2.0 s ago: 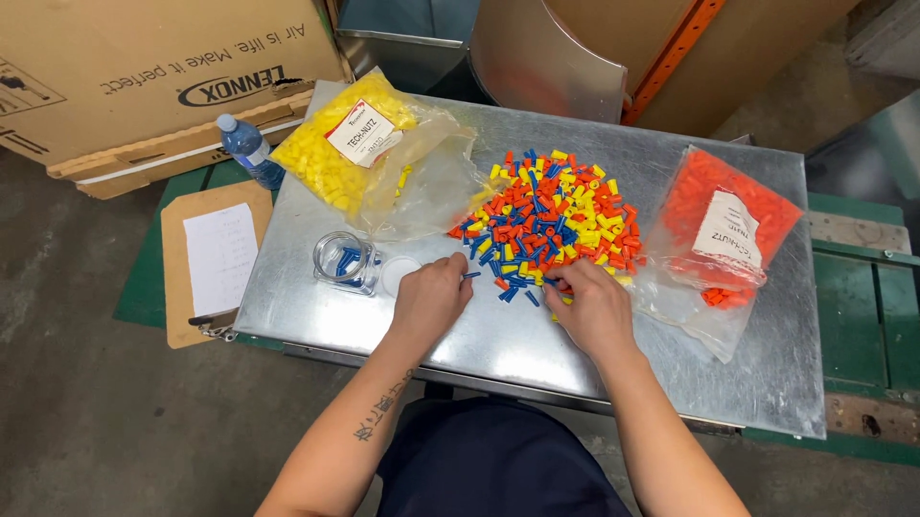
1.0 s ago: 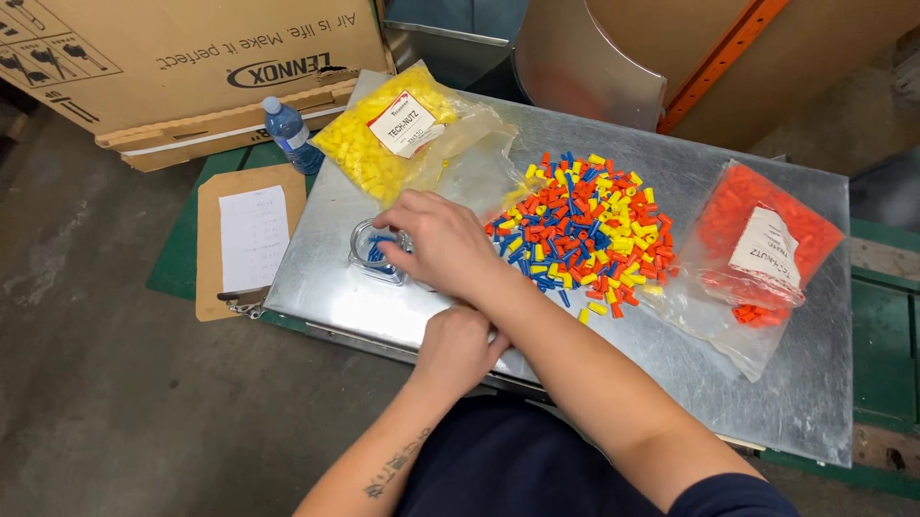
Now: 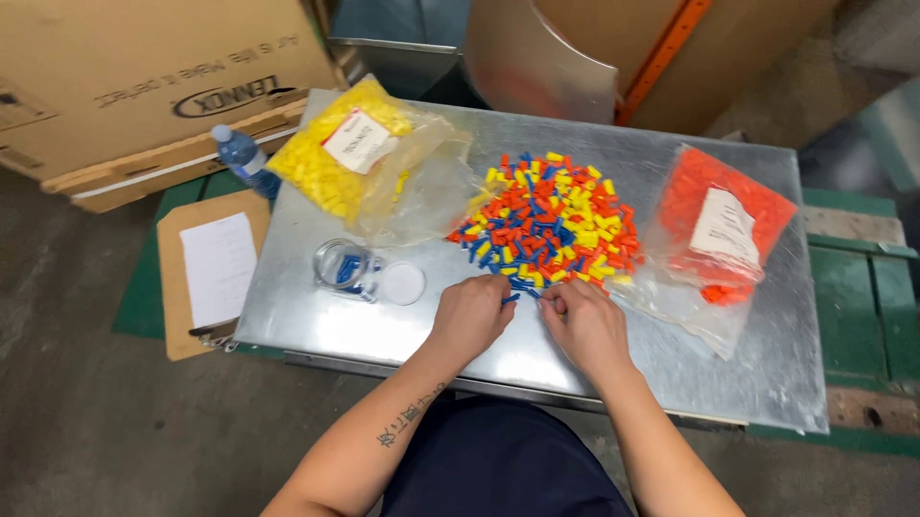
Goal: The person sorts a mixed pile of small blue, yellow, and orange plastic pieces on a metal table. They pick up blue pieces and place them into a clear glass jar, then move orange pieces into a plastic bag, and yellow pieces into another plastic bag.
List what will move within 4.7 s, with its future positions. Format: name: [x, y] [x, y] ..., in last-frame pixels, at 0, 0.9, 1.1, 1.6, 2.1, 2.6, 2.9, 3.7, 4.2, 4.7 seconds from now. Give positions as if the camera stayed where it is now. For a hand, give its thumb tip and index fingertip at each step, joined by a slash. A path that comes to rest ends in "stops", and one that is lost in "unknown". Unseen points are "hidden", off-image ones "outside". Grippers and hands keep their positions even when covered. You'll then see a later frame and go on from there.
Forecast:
blue plastic piece: hidden hidden hidden [513, 293] [348, 253] hidden hidden hidden hidden hidden
yellow wire nut: [556, 314] [556, 314] [558, 314] [561, 312] [550, 313] [430, 205] [398, 192] [398, 192] [398, 192] hidden
yellow wire nut: hidden hidden hidden hidden hidden hidden [564, 303] [556, 295] [478, 217] [390, 221]
yellow wire nut: hidden hidden hidden hidden hidden hidden hidden [501, 273] [395, 204] [395, 204]
left hand: [505, 305]/[501, 298] [449, 323]/[438, 334] [485, 314]/[473, 313] [508, 301]/[505, 296] [352, 268]/[347, 262] [466, 322]/[462, 310] [495, 290]/[499, 273] [497, 285]/[493, 268] [432, 247]/[429, 228] [481, 279]/[471, 274]
right hand: [544, 308]/[549, 303] [377, 270]/[374, 261] [459, 277]/[458, 272] [567, 327]/[571, 316] [549, 326]/[559, 318] [455, 214]/[451, 200] [548, 263]/[548, 253] [563, 309]/[565, 296] [490, 225]/[486, 212] [507, 266]/[497, 261]

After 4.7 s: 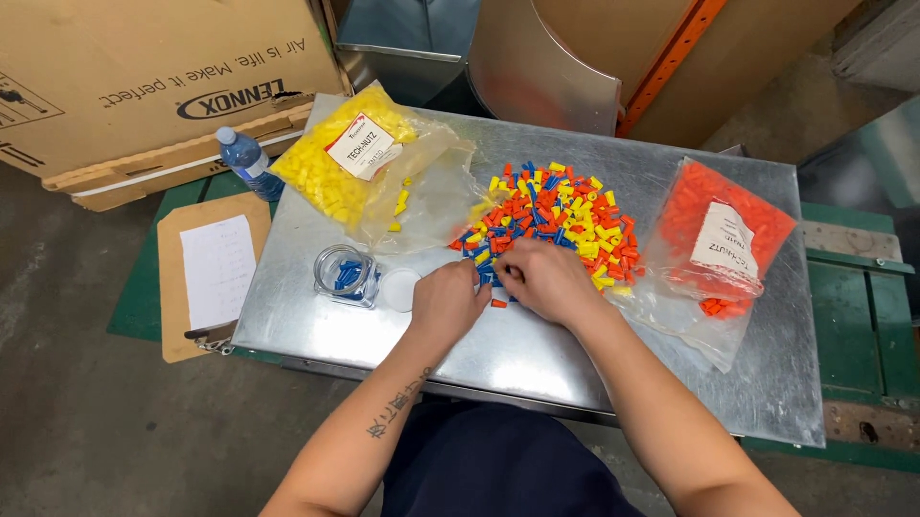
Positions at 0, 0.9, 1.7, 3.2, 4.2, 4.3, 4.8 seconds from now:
blue plastic piece: hidden [505, 285] [324, 271] hidden hidden hidden hidden
left hand: [483, 288]/[473, 282] [375, 280]/[373, 272] [441, 301]/[437, 312] [369, 282]/[363, 277] [417, 306]/[400, 288] [454, 305]/[447, 292] [497, 289]/[495, 280]
right hand: [509, 275]/[500, 270] [506, 295]/[506, 285] [340, 271]/[338, 264] [524, 313]/[525, 306] [447, 271]/[440, 260] [496, 277]/[492, 269] [540, 301]/[537, 295]

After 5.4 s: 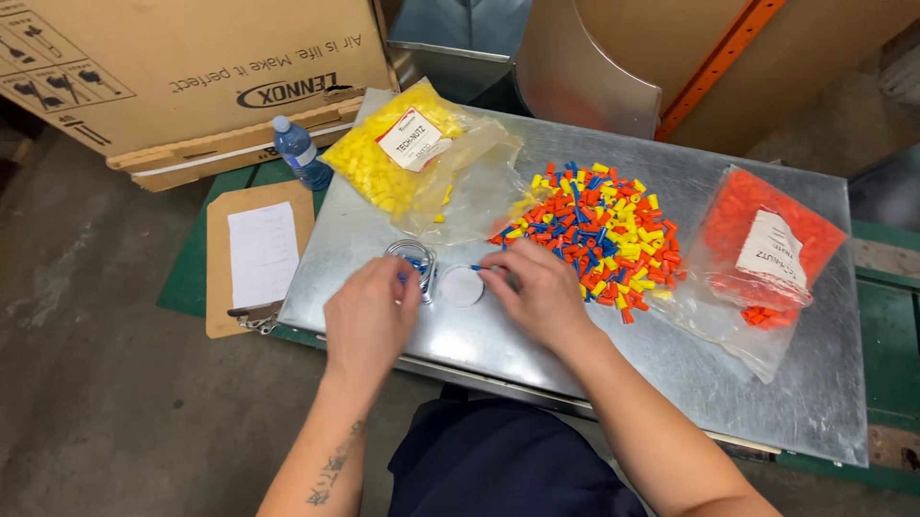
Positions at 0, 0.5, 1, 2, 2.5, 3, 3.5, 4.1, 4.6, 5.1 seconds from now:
blue plastic piece: hidden hidden hidden [524, 247] [427, 251] hidden hidden hidden hidden hidden
blue plastic piece: hidden hidden [546, 284] [563, 287] [559, 273] [419, 262] hidden hidden hidden hidden
blue plastic piece: hidden hidden hidden hidden hidden hidden hidden [531, 263] [487, 245] [396, 260]
left hand: [411, 286]/[411, 280] [509, 325]/[499, 326] [514, 266]/[506, 260] [528, 252]/[518, 246] [437, 257]/[431, 252] [425, 290]/[420, 303] [512, 300]/[510, 284] [535, 270]/[525, 264] [487, 258]/[484, 250] [399, 267]/[396, 253]
right hand: [486, 271]/[484, 265] [461, 270]/[455, 261] [558, 302]/[554, 294] [576, 297]/[575, 290] [564, 281]/[563, 272] [423, 270]/[418, 259] [566, 306]/[563, 293] [583, 325]/[580, 315] [545, 282]/[542, 274] [513, 255]/[513, 250]

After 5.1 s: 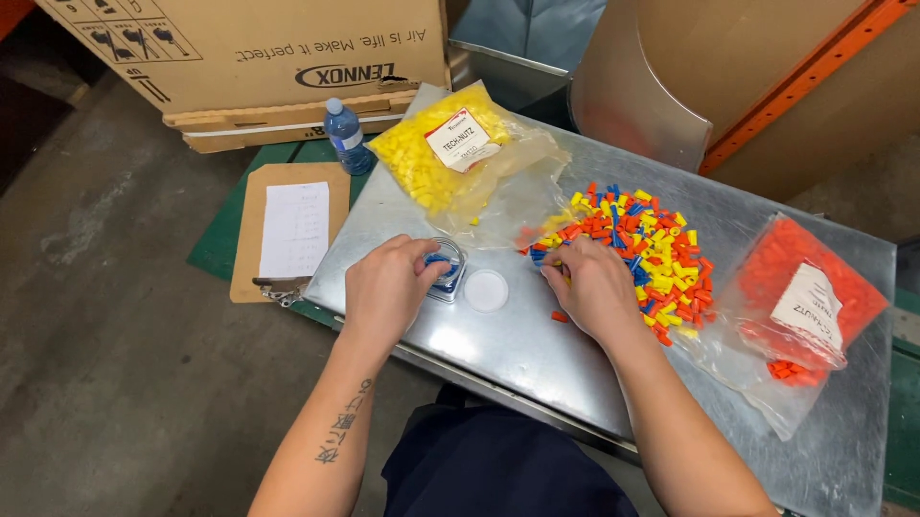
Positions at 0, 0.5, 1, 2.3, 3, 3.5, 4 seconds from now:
orange wire nut: hidden hidden [627, 340] [776, 351] hidden hidden hidden
orange wire nut: hidden hidden hidden hidden hidden [786, 366] [762, 352]
left hand: [438, 267]/[437, 253] [511, 301]/[507, 304] [559, 330]/[561, 318] [660, 339]/[661, 334] [721, 395]/[711, 387] [681, 354]/[686, 332] [649, 338]/[657, 325]
right hand: [549, 272]/[549, 267] [502, 270]/[497, 253] [628, 355]/[633, 342] [768, 364]/[778, 361] [732, 410]/[735, 383] [788, 381]/[793, 371] [683, 363]/[686, 353]

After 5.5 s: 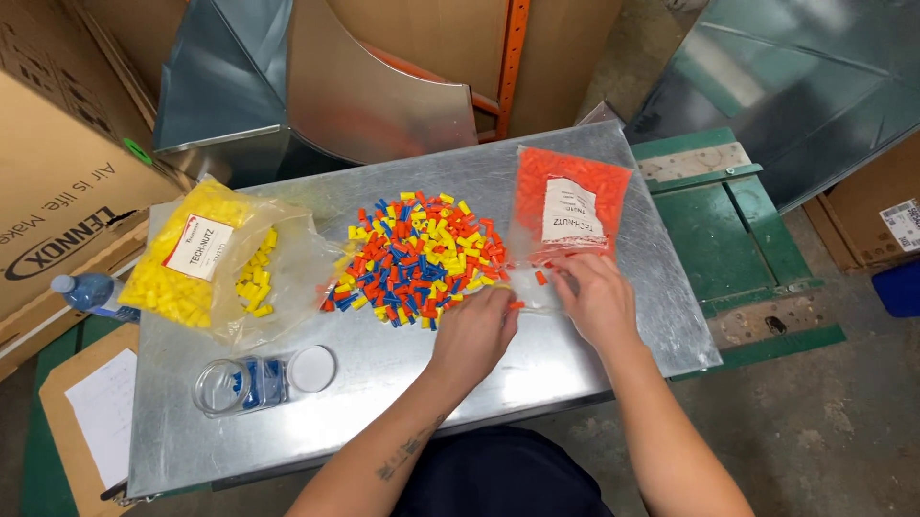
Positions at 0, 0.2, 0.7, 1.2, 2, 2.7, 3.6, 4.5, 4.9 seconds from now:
plastic bag of orange wire nuts: [566, 218] [566, 218] [566, 218] [566, 218] [572, 222] [583, 190] [575, 195] stops
orange wire nut: [516, 304] [543, 276] hidden hidden hidden hidden hidden hidden hidden
left hand: [511, 312]/[508, 301] [536, 291]/[536, 275] [457, 320]/[458, 302] [486, 303]/[481, 295] [549, 323]/[548, 306] [509, 339]/[507, 325] [478, 317]/[474, 312] [547, 269]/[546, 261] [433, 285]/[432, 275]
right hand: [552, 281]/[553, 272] [557, 293]/[555, 279] [560, 285]/[561, 283] [557, 300]/[559, 294] [552, 256]/[560, 246] [563, 213]/[585, 217] [516, 268]/[509, 267] [567, 246]/[569, 237] [509, 251]/[502, 241]

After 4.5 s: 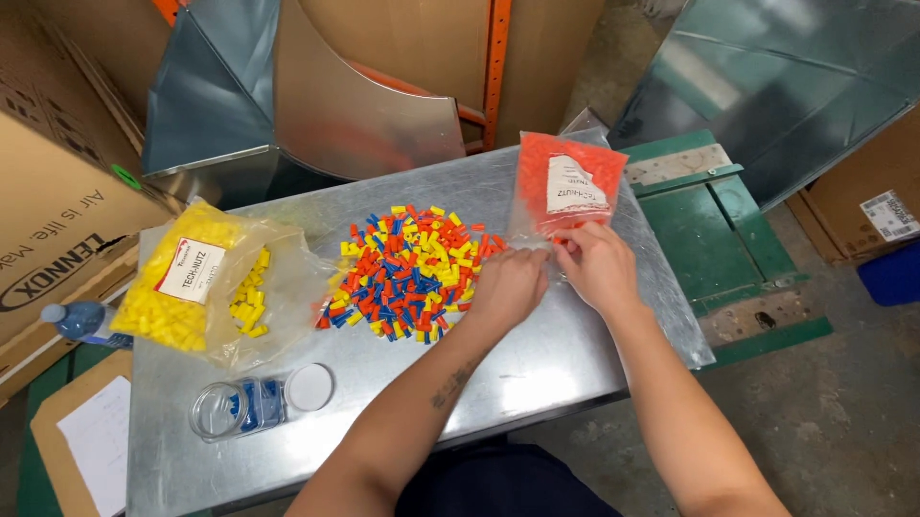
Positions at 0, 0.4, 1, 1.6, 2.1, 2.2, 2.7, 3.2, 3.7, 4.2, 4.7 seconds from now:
orange wire nut: hidden hidden [492, 248] [531, 251] hidden hidden hidden hidden hidden hidden hidden
orange wire nut: hidden hidden hidden hidden hidden hidden [503, 260] [500, 260] [572, 256] hidden hidden
orange wire nut: hidden hidden hidden hidden hidden hidden hidden hidden [519, 240] [525, 267] hidden
left hand: [539, 274]/[537, 266] [428, 295]/[426, 285] [429, 339]/[431, 332] [451, 322]/[453, 314] [484, 265]/[488, 256] [486, 269]/[491, 258] [483, 259]/[492, 253] [484, 261]/[487, 254] [515, 254]/[516, 243] [492, 264]/[496, 258] [498, 290]/[483, 274]
right hand: [557, 250]/[558, 241] [501, 257]/[494, 248] [490, 258]/[497, 250] [527, 262]/[524, 244] [518, 279]/[511, 258] [509, 293]/[504, 268] [518, 257]/[513, 256] [503, 271]/[507, 262] [567, 268]/[574, 256] [549, 276]/[545, 266] [484, 244]/[486, 233]

